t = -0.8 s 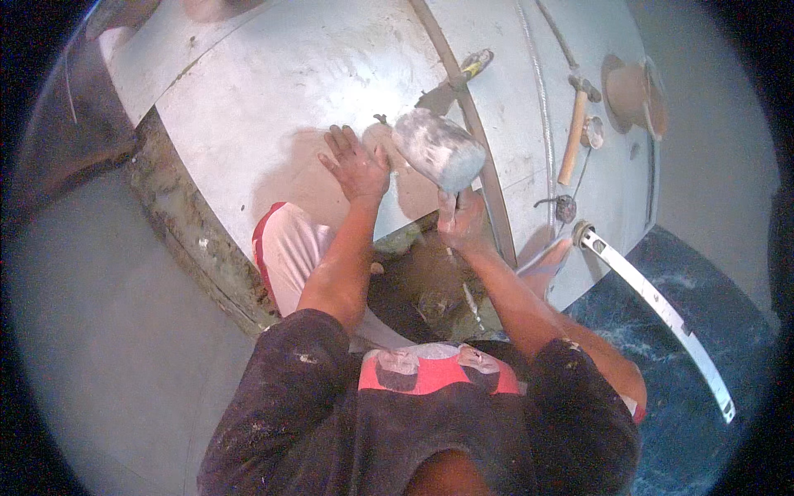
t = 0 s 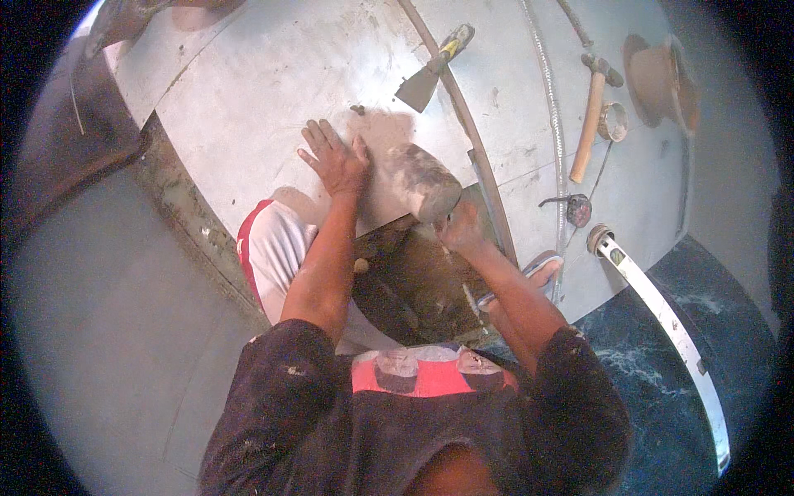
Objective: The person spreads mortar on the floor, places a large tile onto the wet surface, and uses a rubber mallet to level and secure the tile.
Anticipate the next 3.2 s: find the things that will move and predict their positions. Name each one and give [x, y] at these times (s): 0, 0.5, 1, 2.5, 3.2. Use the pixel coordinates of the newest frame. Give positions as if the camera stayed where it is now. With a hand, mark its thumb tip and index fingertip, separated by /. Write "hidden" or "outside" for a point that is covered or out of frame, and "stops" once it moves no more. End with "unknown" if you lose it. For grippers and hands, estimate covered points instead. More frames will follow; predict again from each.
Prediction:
rubber mallet with gray head: [427, 188] [400, 131] [367, 43] [421, 127] [399, 55]
left hand: [358, 140]/[320, 123] [358, 141]/[321, 124] [364, 116]/[321, 105] [367, 109]/[324, 97] unknown
right hand: [431, 207]/[441, 186] [421, 171]/[430, 162] [375, 84]/[390, 81] [434, 154]/[448, 144] [401, 101]/[427, 93]

